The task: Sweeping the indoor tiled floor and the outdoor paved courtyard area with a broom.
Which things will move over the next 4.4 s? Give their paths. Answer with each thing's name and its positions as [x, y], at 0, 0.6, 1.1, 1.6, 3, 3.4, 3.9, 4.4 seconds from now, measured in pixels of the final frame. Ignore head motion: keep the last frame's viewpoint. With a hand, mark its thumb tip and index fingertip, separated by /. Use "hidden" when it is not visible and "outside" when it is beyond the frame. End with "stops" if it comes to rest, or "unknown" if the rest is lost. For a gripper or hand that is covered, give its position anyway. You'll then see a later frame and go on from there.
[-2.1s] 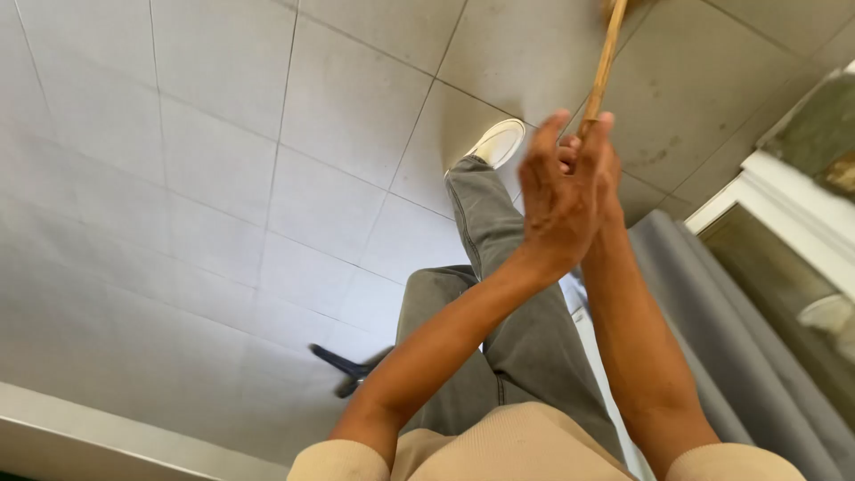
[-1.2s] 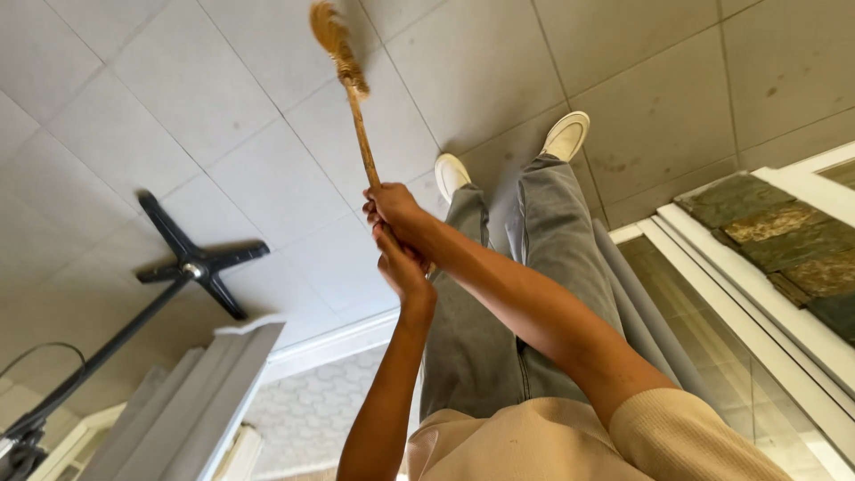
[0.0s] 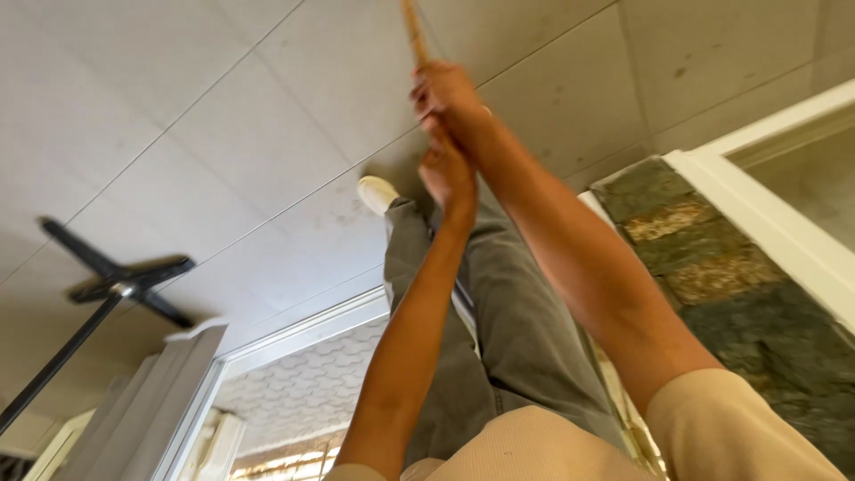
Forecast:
wooden-handled straw broom: [414, 29] [264, 36] outside outside outside outside hidden hidden
left hand: [453, 151]/[428, 124] [332, 157]/[344, 165] outside [261, 36]/[256, 49] outside outside unknown
right hand: [426, 73]/[419, 73] [312, 113]/[310, 124] outside outside outside outside unknown

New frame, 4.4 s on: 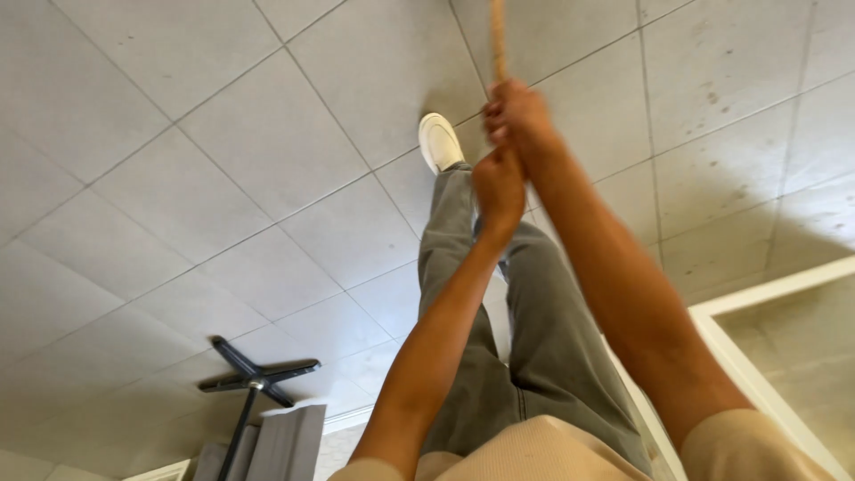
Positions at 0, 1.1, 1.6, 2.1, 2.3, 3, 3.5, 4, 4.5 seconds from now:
wooden-handled straw broom: [498, 40] outside outside outside outside outside outside hidden hidden
left hand: [502, 139]/[518, 164] outside outside/[361, 12] outside outside outside outside unknown
right hand: [494, 82]/[493, 85] outside outside outside outside outside outside unknown

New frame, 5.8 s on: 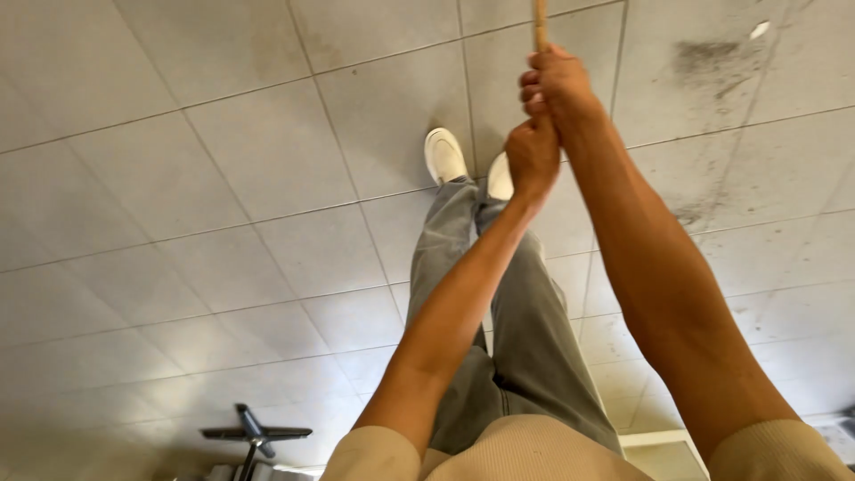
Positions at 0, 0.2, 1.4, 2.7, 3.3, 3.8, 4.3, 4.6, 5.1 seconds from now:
wooden-handled straw broom: [540, 24] [604, 6] outside outside hidden hidden hidden hidden hidden
left hand: [535, 98]/[551, 144] [572, 89]/[581, 144] outside outside outside unknown
right hand: [536, 53]/[531, 54] [590, 34]/[580, 41] outside outside outside unknown

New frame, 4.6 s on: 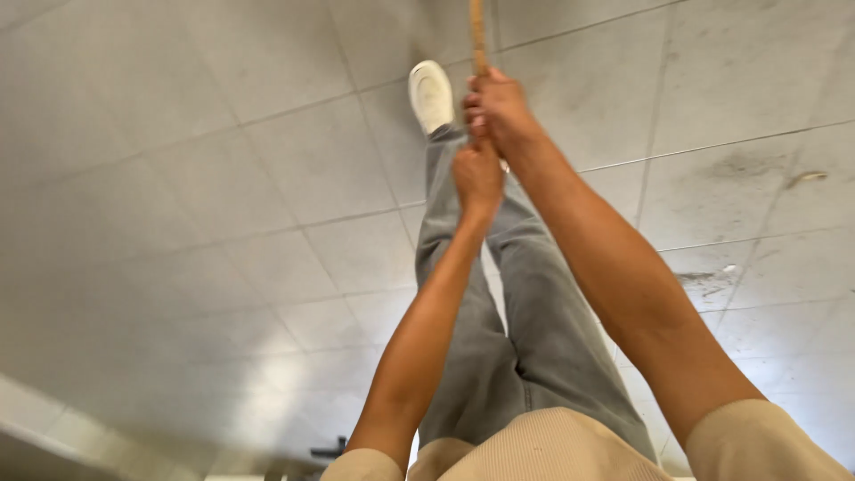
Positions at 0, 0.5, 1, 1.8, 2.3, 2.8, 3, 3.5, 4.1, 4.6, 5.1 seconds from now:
wooden-handled straw broom: [477, 33] outside outside outside outside outside hidden hidden hidden hidden hidden
left hand: [480, 128]/[491, 160] [407, 133]/[426, 171] outside/[425, 11] outside outside outside unknown
right hand: [469, 92]/[476, 78] [407, 80]/[410, 53] outside outside outside outside outside outside unknown

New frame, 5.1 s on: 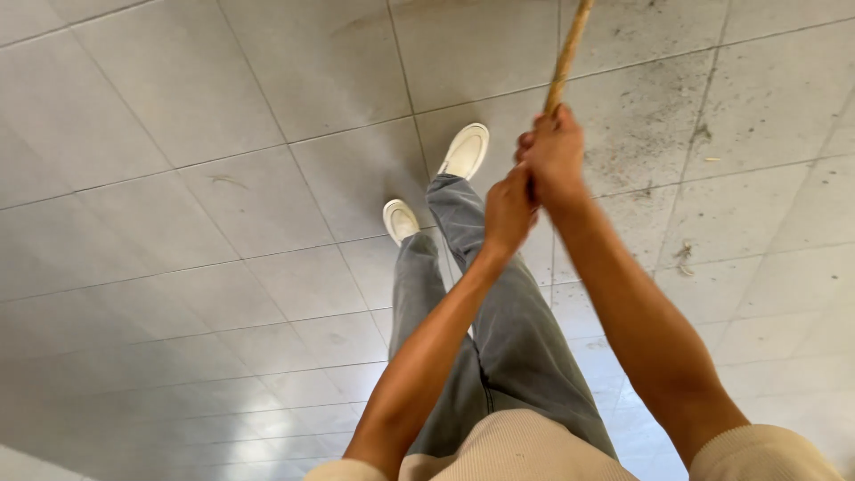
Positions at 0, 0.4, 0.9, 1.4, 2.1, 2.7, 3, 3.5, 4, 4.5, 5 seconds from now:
wooden-handled straw broom: [569, 51] [300, 56] outside outside outside outside outside outside outside hidden hidden
left hand: [522, 170]/[530, 187] [372, 170]/[384, 169] [521, 83]/[528, 109] [221, 74]/[273, 95] outside/[246, 46] outside outside outside outside outside unknown
right hand: [542, 112]/[542, 115] [346, 125]/[340, 121] [553, 26]/[542, 28] [208, 19]/[204, 32] outside outside outside outside outside outside unknown

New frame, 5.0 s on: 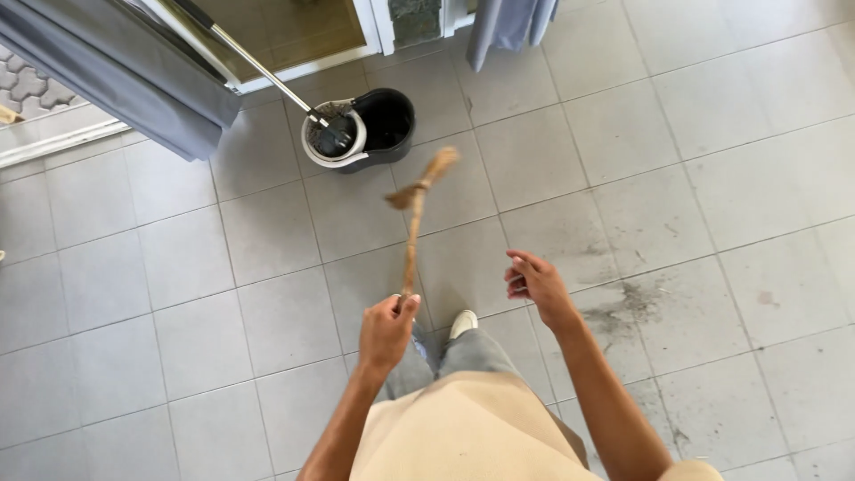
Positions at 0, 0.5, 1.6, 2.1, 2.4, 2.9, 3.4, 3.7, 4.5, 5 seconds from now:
wooden-handled straw broom: [417, 214] [415, 232] [557, 164] [482, 141] [583, 145] [480, 93] [524, 70] [496, 49] [551, 56] [579, 67]
left hand: [420, 302]/[406, 331] [393, 301]/[389, 328] [548, 243]/[538, 275] [512, 202]/[515, 213] [577, 184]/[574, 201] [496, 121]/[499, 137] [516, 109]/[522, 123] [503, 73]/[505, 87] [544, 88]/[540, 107] [546, 98]/[536, 114]
right hand: [517, 261]/[510, 257] [587, 304]/[581, 293] [588, 217]/[564, 233] [492, 190]/[494, 190] [573, 175]/[573, 178] [481, 126]/[480, 126] [514, 100]/[508, 104] [493, 79]/[486, 79] [529, 92]/[523, 95] [540, 114]/[535, 114]

